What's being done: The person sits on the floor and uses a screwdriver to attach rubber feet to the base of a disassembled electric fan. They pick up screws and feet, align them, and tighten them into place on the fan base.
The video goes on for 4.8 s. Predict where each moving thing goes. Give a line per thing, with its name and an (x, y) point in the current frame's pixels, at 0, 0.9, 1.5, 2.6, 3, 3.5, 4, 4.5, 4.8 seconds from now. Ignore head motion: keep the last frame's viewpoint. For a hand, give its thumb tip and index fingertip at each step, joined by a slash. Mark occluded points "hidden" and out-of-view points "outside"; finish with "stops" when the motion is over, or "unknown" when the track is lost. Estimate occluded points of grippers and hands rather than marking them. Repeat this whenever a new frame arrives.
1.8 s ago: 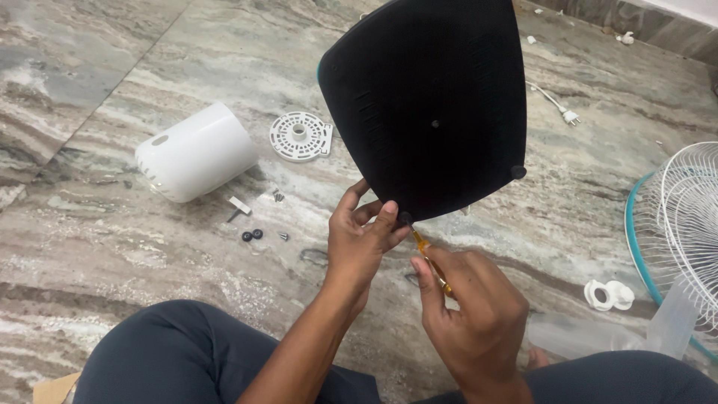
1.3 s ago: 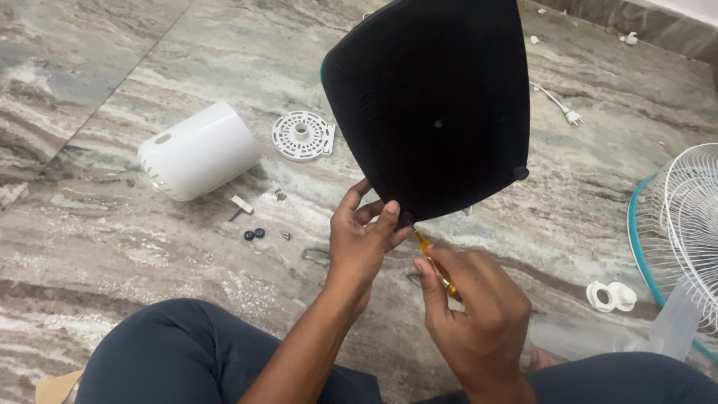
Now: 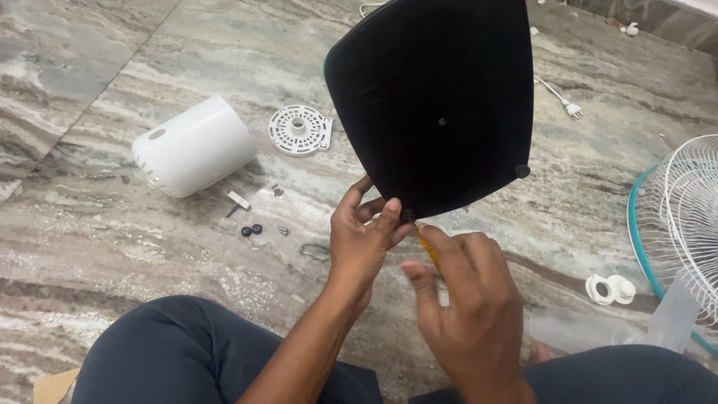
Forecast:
yellow-handled screwdriver: (430, 251) (421, 243) (420, 247) (418, 247) (417, 245) (414, 250) (412, 241) (415, 245) (415, 248)
right hand: (403, 263)/(425, 230) (428, 263)/(419, 259) (399, 269)/(423, 241) (389, 288)/(408, 262) (407, 270)/(418, 262) (390, 290)/(405, 269) (412, 274)/(401, 266) (405, 272)/(413, 264) (409, 275)/(409, 267)

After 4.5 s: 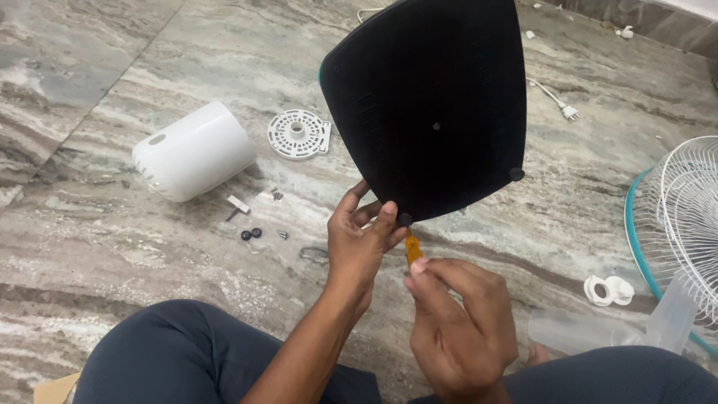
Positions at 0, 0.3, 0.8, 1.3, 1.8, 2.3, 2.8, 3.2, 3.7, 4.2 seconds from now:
yellow-handled screwdriver: (413, 249) (412, 252) (410, 245) (414, 248) (411, 254) (409, 252) (412, 246) (451, 283) (444, 258) (442, 253)
turquoise fan body with black base: (429, 109) (428, 109) (429, 111) (431, 112) (432, 111) (432, 111) (432, 112) (433, 113) (435, 118) (441, 121)
black rubber foot: (404, 219) (404, 219) (403, 221) (405, 221) (404, 220) (403, 221) (404, 221) (404, 224) (407, 228) (413, 230)
right hand: (403, 276)/(410, 268) (407, 279)/(406, 270) (416, 279)/(404, 270) (415, 279)/(405, 271) (406, 283)/(402, 275) (392, 280)/(400, 265) (422, 282)/(401, 267) (482, 291)/(467, 277) (404, 246)/(422, 222) (409, 237)/(420, 224)

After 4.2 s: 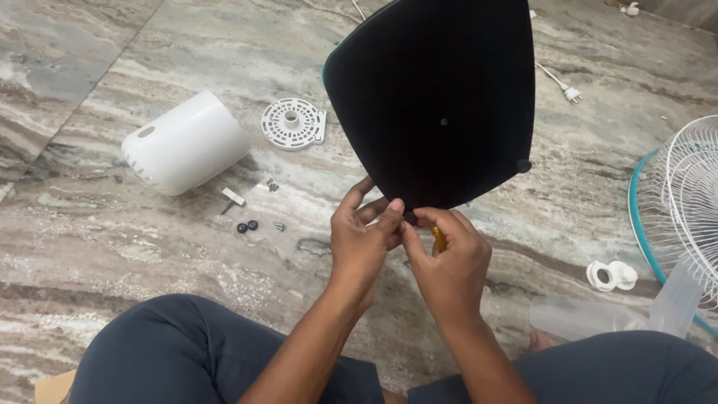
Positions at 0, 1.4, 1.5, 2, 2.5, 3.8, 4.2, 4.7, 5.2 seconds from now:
yellow-handled screwdriver: (439, 239) (502, 231) (484, 229) (450, 244) (440, 247) (443, 253) (430, 239) (448, 245) (516, 242)
left hand: (400, 201)/(380, 174) (411, 211)/(378, 174) (412, 211)/(379, 177) (412, 210)/(378, 175) (412, 212)/(379, 175) (407, 212)/(377, 177) stops
right hand: (405, 224)/(416, 211) (490, 231)/(506, 206) (480, 234)/(502, 216) (449, 251)/(467, 242) (435, 257)/(450, 240) (432, 265)/(460, 235) (405, 284)/(430, 253) (442, 259)/(459, 224) (483, 227)/(506, 208)

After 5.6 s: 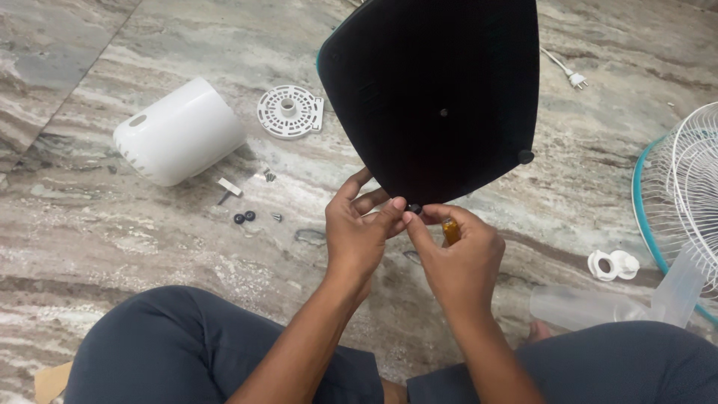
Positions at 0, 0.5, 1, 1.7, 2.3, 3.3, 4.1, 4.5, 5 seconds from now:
yellow-handled screwdriver: (451, 232) (448, 232) (460, 235) (437, 247) (438, 247) (431, 254) (406, 248) (363, 243) (349, 238)
turquoise fan body with black base: (434, 97) (434, 100) (428, 114) (409, 153) (409, 165) (411, 157) stops
black rubber foot: (414, 209) (417, 211) (425, 213) (402, 234) (401, 238) (391, 245) (368, 237) (325, 234) (313, 229)
small metal screw: hidden hidden (417, 218) (395, 240) hidden hidden hidden hidden hidden
left hand: (403, 199)/(378, 166) (404, 200)/(379, 169) (398, 212)/(377, 183) (386, 229)/(378, 209) (389, 236)/(385, 236) (378, 222)/(376, 233) (315, 199)/(293, 183) (329, 203)/(320, 189) (307, 228)/(311, 228)
right hand: (408, 214)/(424, 209) (413, 220)/(422, 205) (423, 221)/(424, 212) (403, 236)/(407, 233) (403, 239)/(409, 235) (397, 251)/(402, 238) (368, 245)/(373, 234) (329, 242)/(332, 230) (315, 234)/(317, 221)

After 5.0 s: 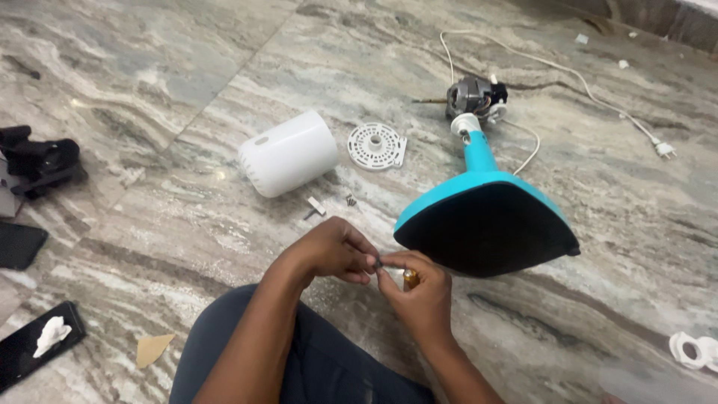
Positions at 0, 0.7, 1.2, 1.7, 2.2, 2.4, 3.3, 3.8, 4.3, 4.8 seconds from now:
yellow-handled screwdriver: (411, 278) (400, 268) (399, 267) (401, 268) (394, 268) (397, 269) (404, 269) stops
black rubber foot: (378, 264) (366, 252) (366, 251) (368, 253) (365, 249) (368, 251) (370, 254) (370, 249) stops
left hand: (372, 261)/(374, 262) (362, 258)/(363, 256) (362, 252)/(362, 248) (362, 254)/(365, 249) (361, 252)/(364, 246) (360, 253)/(364, 246) (359, 254)/(362, 241) (360, 251)/(359, 238) stops
right hand: (380, 269)/(384, 257) (370, 262)/(372, 250) (366, 258)/(368, 247) (367, 261)/(372, 249) (366, 258)/(370, 247) (368, 257)/(369, 253) (378, 254)/(374, 252) stops

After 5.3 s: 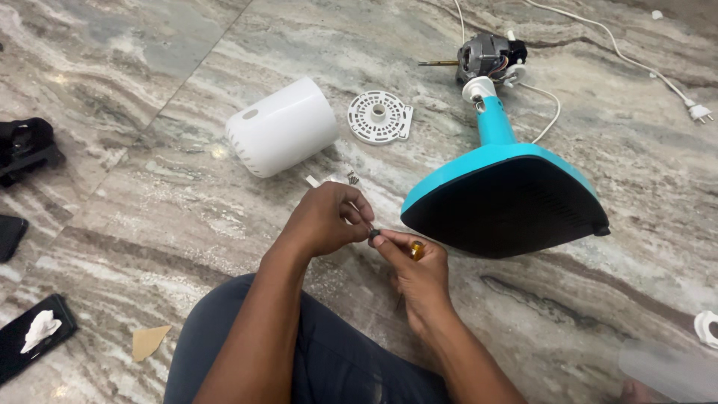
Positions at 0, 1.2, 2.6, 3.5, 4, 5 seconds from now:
yellow-handled screwdriver: (415, 254) (398, 252) (410, 254) (418, 252) (422, 252) (412, 252)
left hand: (366, 234)/(365, 222) (369, 231)/(368, 230) (369, 240)/(366, 236) (370, 236)/(370, 228) stops

